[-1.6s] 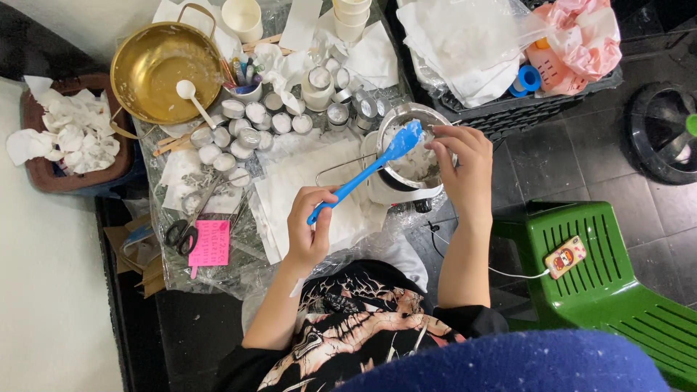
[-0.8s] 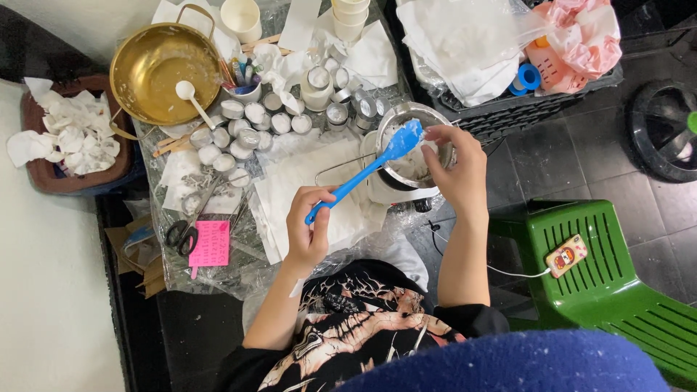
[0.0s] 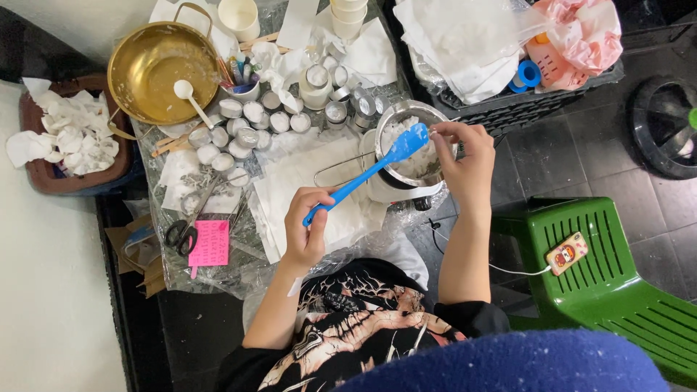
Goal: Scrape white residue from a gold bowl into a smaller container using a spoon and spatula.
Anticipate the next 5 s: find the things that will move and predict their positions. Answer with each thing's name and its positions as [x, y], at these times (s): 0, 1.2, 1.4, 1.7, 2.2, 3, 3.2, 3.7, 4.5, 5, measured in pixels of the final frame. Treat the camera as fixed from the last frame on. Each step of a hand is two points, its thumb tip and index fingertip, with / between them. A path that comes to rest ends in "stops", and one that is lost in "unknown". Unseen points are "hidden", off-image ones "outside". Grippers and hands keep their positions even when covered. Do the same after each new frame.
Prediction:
blue silicone spatula: [370, 172] [385, 179] [384, 176] [385, 177] [384, 174] [366, 162] [367, 162] [377, 170] [374, 161] [381, 169]
left hand: [325, 207]/[329, 200] [358, 215]/[363, 207] [354, 212]/[359, 203] [355, 215]/[359, 207] [359, 214]/[362, 206] [320, 192]/[325, 185] [316, 190]/[323, 185] [342, 197]/[341, 188] [341, 186]/[339, 183] [351, 198]/[346, 186]
right hand: [434, 136]/[438, 130] [414, 152]/[415, 146] [423, 149]/[422, 140] [410, 157]/[413, 148] [407, 153]/[410, 146] [421, 152]/[429, 147] [418, 152]/[432, 147] [425, 146]/[427, 130] [437, 137]/[438, 121] [415, 153]/[429, 123]

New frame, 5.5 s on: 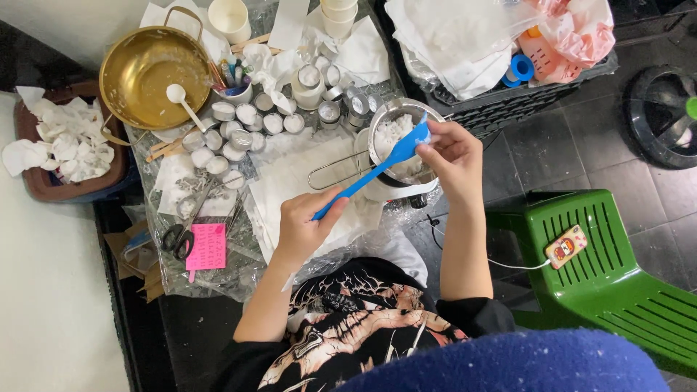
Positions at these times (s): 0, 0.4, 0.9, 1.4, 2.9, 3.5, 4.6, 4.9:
blue silicone spatula: [377, 170] [381, 172] [370, 162] [365, 160] [374, 170] [379, 170] [368, 163] [366, 164]
right hand: [419, 148]/[425, 126] [434, 134]/[433, 127] [428, 131]/[439, 126] [420, 144]/[427, 139] [443, 122]/[444, 115] [437, 145]/[433, 128] [426, 143]/[434, 128] [435, 134]/[427, 120]

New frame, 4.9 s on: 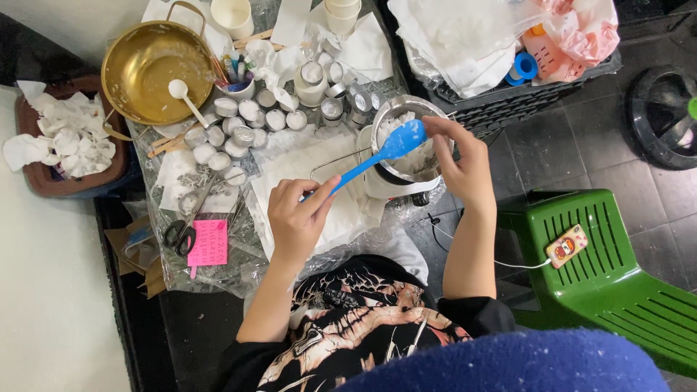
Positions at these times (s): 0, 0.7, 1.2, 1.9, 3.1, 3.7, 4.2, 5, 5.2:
blue silicone spatula: [368, 163] [375, 174] [369, 168] [367, 167] [286, 162] [243, 201] [257, 200] [271, 202] [272, 201]
left hand: [337, 194]/[337, 178] [338, 200]/[347, 188] [333, 195]/[338, 183] [333, 192]/[339, 181] [266, 201]/[252, 189] [234, 238]/[221, 227] [245, 234]/[245, 225] [263, 231]/[255, 220] [265, 232]/[253, 219]
right hand: [437, 134]/[429, 119] [427, 129]/[423, 129] [430, 136]/[439, 128] [428, 135]/[438, 134] [431, 129]/[422, 132] [416, 143]/[425, 138] [419, 136]/[420, 144] [453, 144]/[442, 112] [430, 143]/[427, 131]

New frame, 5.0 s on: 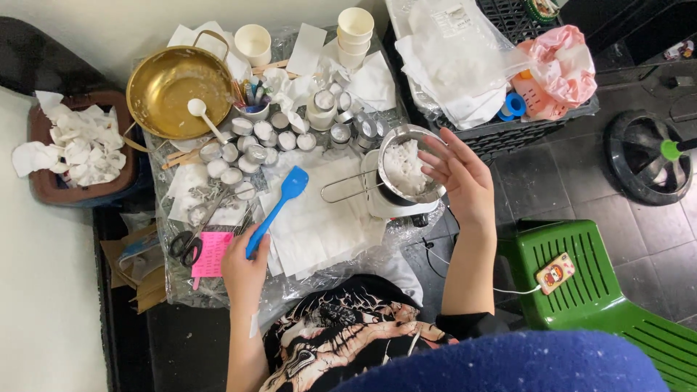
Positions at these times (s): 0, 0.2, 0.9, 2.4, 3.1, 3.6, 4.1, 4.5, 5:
left hand: [267, 236]/[259, 226] [269, 237]/[258, 224] [267, 237]/[258, 224] [450, 181]/[448, 149] [376, 192]/[371, 156] [284, 218]/[278, 200] [280, 217]/[278, 202] [285, 210]/[280, 196] [319, 200]/[318, 190]
right hand: [452, 159]/[443, 130] [431, 158]/[428, 147] [429, 159]/[426, 146] [467, 163]/[427, 147] [444, 179]/[429, 159] [441, 179]/[435, 154] [436, 176]/[442, 154] [431, 178]/[436, 156] [436, 186]/[436, 178]

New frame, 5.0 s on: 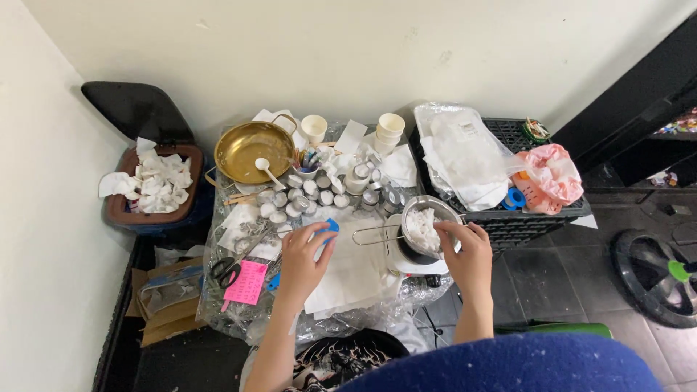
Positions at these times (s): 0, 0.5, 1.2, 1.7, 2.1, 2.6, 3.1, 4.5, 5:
blue silicone spatula: [302, 254] [302, 254] [302, 254] hidden hidden hidden hidden [330, 229] [342, 222]
clear plastic zip bag: [475, 160] [475, 160] [475, 160] [526, 19] [514, 91] [485, 111] [473, 116] stops
left hand: [333, 243]/[333, 234] [347, 234]/[348, 217] [382, 155]/[380, 143] [444, 138]/[457, 115] [457, 134]/[464, 116] [439, 148]/[439, 146] [375, 181]/[381, 166] [332, 231]/[335, 216] [343, 227]/[348, 211]
right hand: [438, 233]/[437, 225] [441, 216]/[443, 198] [470, 177]/[477, 145] [506, 103]/[506, 99] [545, 114]/[540, 118] [504, 135]/[502, 135] [436, 199]/[432, 195] [430, 198]/[428, 191] [431, 202]/[438, 197]

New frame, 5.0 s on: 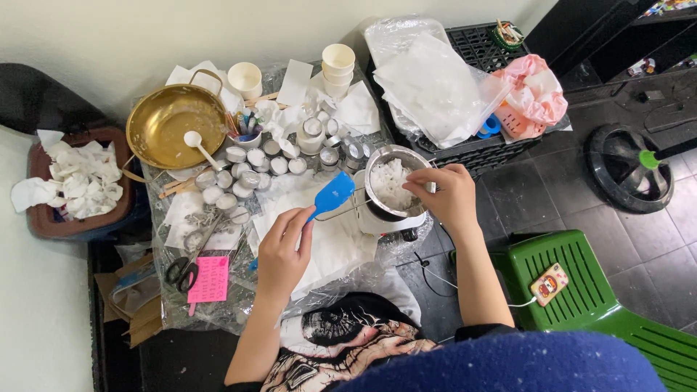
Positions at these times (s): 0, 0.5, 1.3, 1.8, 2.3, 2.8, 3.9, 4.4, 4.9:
blue silicone spatula: [304, 221] [313, 219] [311, 222] [310, 223] [310, 224] [310, 225] [354, 220] [406, 225] [454, 190]
left hand: [310, 223]/[312, 206] [318, 221]/[319, 208] [315, 224]/[317, 211] [315, 226]/[317, 214] [315, 226]/[317, 215] [315, 227]/[317, 215] [353, 236]/[355, 200] [399, 225]/[398, 219] [325, 220]/[321, 205]
right hand: [406, 185]/[413, 179] [406, 184]/[407, 170] [412, 177]/[415, 162] [408, 182]/[411, 164] [413, 176]/[406, 164] [402, 185]/[405, 158] [419, 192]/[421, 168] [403, 257]/[410, 247] [475, 184]/[476, 178]

